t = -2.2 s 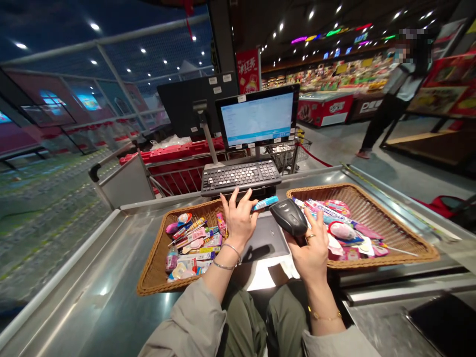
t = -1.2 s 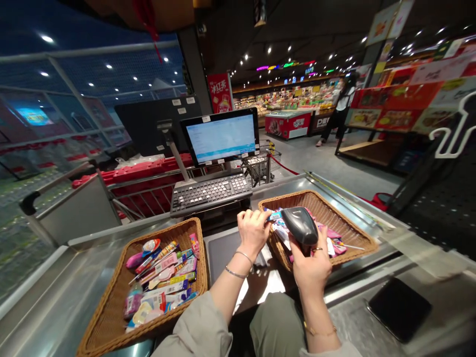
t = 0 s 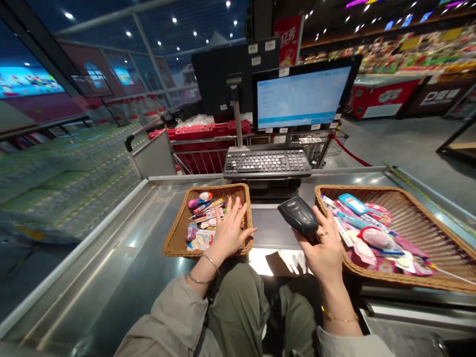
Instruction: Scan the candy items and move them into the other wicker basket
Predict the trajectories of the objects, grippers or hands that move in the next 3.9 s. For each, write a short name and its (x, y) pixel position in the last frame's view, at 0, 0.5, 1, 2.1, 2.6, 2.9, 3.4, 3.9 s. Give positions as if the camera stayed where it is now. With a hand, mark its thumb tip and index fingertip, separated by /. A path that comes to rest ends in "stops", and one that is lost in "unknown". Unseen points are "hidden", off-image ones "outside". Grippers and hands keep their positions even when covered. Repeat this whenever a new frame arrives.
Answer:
black handheld barcode scanner: (299, 215) (261, 216) (254, 217) (261, 217) (263, 217) (264, 218) stops
long blue printed candy pack: hidden (226, 247) (226, 247) (229, 240) (225, 228) (225, 221) (223, 213) (226, 207)
left hand: (253, 229)/(248, 205) (216, 233)/(218, 215) (221, 250)/(225, 239) (224, 244)/(225, 239) (221, 230)/(225, 223) (219, 225)/(226, 217) (220, 216)/(222, 216) (222, 215)/(227, 208)
right hand: (297, 231)/(300, 224) (266, 228)/(265, 222) (258, 228)/(260, 224) (263, 229)/(264, 223) (264, 229)/(265, 222) stops

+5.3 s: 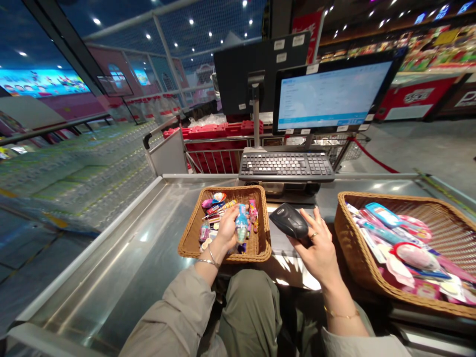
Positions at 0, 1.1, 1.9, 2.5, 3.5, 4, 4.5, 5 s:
black handheld barcode scanner: (290, 222) (297, 220) (306, 217) (310, 218) (307, 216) stops
long blue printed candy pack: (242, 223) (264, 203) (272, 199) (280, 196) (286, 194) stops
left hand: (243, 205)/(244, 207) (256, 210)/(267, 195) (267, 205)/(272, 192) (277, 203)/(281, 191) (284, 202)/(289, 189) stops
right hand: (291, 236)/(293, 226) (298, 235)/(300, 226) (305, 231)/(309, 223) (308, 231)/(312, 223) stops

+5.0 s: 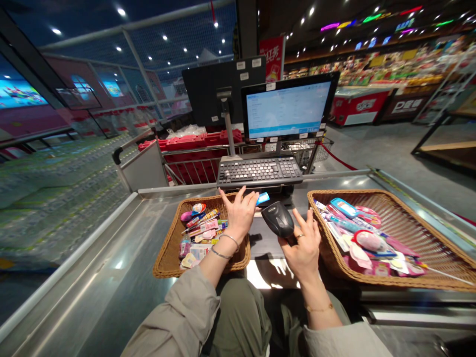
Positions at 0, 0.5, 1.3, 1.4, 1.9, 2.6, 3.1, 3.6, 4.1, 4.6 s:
black handheld barcode scanner: (278, 219) (278, 219) (303, 217) (307, 217) (336, 215) (401, 233) (367, 223) (289, 223) (256, 233) (256, 233)
long blue printed candy pack: (262, 199) (262, 199) (274, 196) (276, 196) (296, 194) (346, 210) stops
left hand: (257, 205)/(261, 195) (259, 205)/(260, 194) (273, 203)/(274, 190) (277, 203)/(277, 190) (302, 204)/(301, 188) (347, 206)/(362, 194) (323, 217)/(322, 194) (246, 232)/(247, 218) (210, 245)/(215, 233) unknown
right hand: (282, 233)/(284, 225) (282, 233)/(284, 226) (301, 230)/(309, 217) (305, 230)/(314, 216) (325, 226)/(350, 215) (370, 232)/(405, 239) (348, 228)/(379, 227) (288, 236)/(293, 222) (260, 246)/(260, 237) (260, 245)/(259, 237)

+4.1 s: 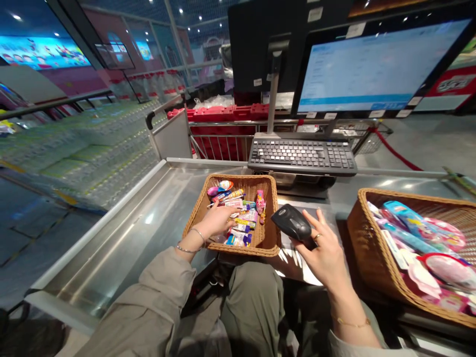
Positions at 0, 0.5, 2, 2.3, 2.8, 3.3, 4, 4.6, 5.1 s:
black handheld barcode scanner: (292, 223) (292, 222) (320, 217) (330, 217) (333, 217) (335, 217) stops
flat white candy packet with red edge: (218, 237) hidden (267, 196) (285, 207) (286, 201) (285, 201) (295, 197) (305, 197) (307, 198)
right hand: (295, 237)/(296, 228) (295, 237)/(295, 228) (317, 232)/(322, 219) (323, 231)/(333, 215) (327, 231)/(337, 216) (328, 231)/(339, 216) (332, 236)/(337, 223) (336, 238)/(340, 226) (337, 238)/(342, 225)

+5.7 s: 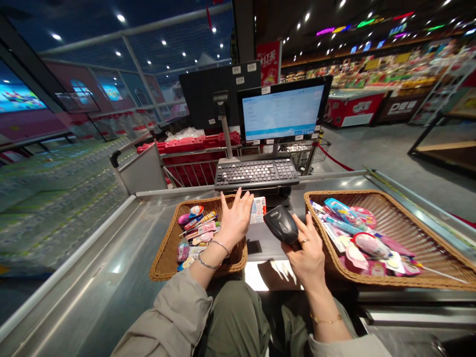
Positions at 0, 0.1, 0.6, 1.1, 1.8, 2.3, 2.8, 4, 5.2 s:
black handheld barcode scanner: (282, 224) (281, 224) (282, 224) (282, 224) (311, 216) (343, 217) (398, 225) (324, 214) (251, 228)
flat white candy packet with red edge: (256, 210) (256, 210) (256, 210) (257, 210) (273, 205) (288, 205) (318, 211) (350, 224) (350, 224)
left hand: (243, 217)/(253, 195) (243, 217)/(253, 196) (244, 217)/(253, 196) (245, 218)/(254, 195) (264, 215)/(270, 188) (283, 216)/(288, 188) (311, 222)/(322, 194) (262, 235)/(255, 204) (215, 251)/(228, 247)
right hand: (286, 240)/(286, 228) (286, 240)/(286, 228) (286, 240)/(286, 228) (287, 239)/(286, 228) (308, 231)/(316, 214) (333, 227)/(355, 219) (379, 228)/(389, 233) (311, 224)/(320, 214) (254, 241)/(254, 233)

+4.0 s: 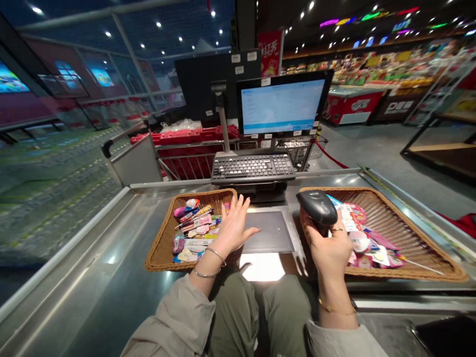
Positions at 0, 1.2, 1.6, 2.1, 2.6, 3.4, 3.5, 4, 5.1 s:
black handheld barcode scanner: (318, 209) (246, 222) (248, 223) (248, 223) (250, 221) (258, 216) stops
purple and white candy stick pack: (199, 243) (199, 243) (199, 243) (204, 238) (193, 225) (199, 202) (207, 206) (218, 213) (229, 206)
left hand: (257, 228)/(250, 198) (210, 243)/(223, 240) (214, 241)/(222, 243) (209, 232)/(210, 234) (203, 213)/(207, 209) (199, 205)/(198, 198) (204, 208)/(203, 201) (213, 218)/(214, 210) (224, 210)/(225, 203)
right hand: (305, 219)/(314, 209) (249, 234)/(249, 227) (251, 236)/(249, 228) (251, 234)/(250, 227) (252, 233)/(252, 225) (257, 228)/(259, 221) (258, 228)/(260, 219) (260, 229)/(261, 220) (262, 229)/(262, 218)

